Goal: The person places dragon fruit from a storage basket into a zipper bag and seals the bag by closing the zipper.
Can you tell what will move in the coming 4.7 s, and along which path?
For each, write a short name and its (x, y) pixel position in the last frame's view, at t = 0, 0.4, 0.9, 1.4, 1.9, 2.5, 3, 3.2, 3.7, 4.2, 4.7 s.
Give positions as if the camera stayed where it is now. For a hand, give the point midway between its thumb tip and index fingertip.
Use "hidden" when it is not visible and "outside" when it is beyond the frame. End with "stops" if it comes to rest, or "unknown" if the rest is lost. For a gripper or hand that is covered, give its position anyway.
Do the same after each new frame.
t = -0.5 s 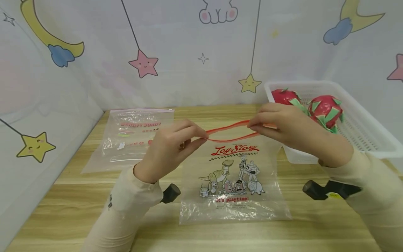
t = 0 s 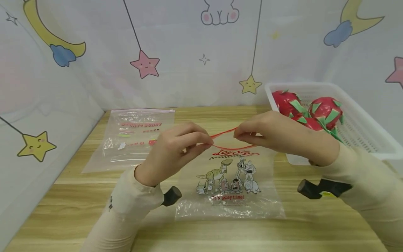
clear Toy Story zipper bag with red zip: (229, 174) (225, 178) (223, 181) (223, 174) (223, 164) (229, 156) (234, 159) (232, 158) (233, 161) (233, 161) (235, 158)
left hand: (207, 146) (210, 149) (211, 154) (213, 159) (213, 159) (210, 157) (210, 151) (209, 149) stops
right hand: (234, 142) (228, 149) (224, 151) (228, 150) (229, 151) (234, 151) (242, 148) (238, 154) (235, 162) (233, 162) (235, 156)

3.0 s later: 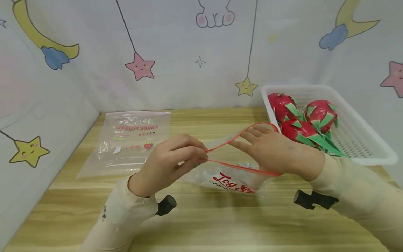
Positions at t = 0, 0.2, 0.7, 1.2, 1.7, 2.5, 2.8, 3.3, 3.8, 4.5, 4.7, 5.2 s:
left hand: (203, 160) (202, 158) (203, 154) (202, 153) stops
right hand: (237, 153) (233, 160) (229, 168) (228, 167) (230, 161) (238, 145) (248, 135) (264, 129) (282, 124) (290, 119) (291, 121) (294, 127)

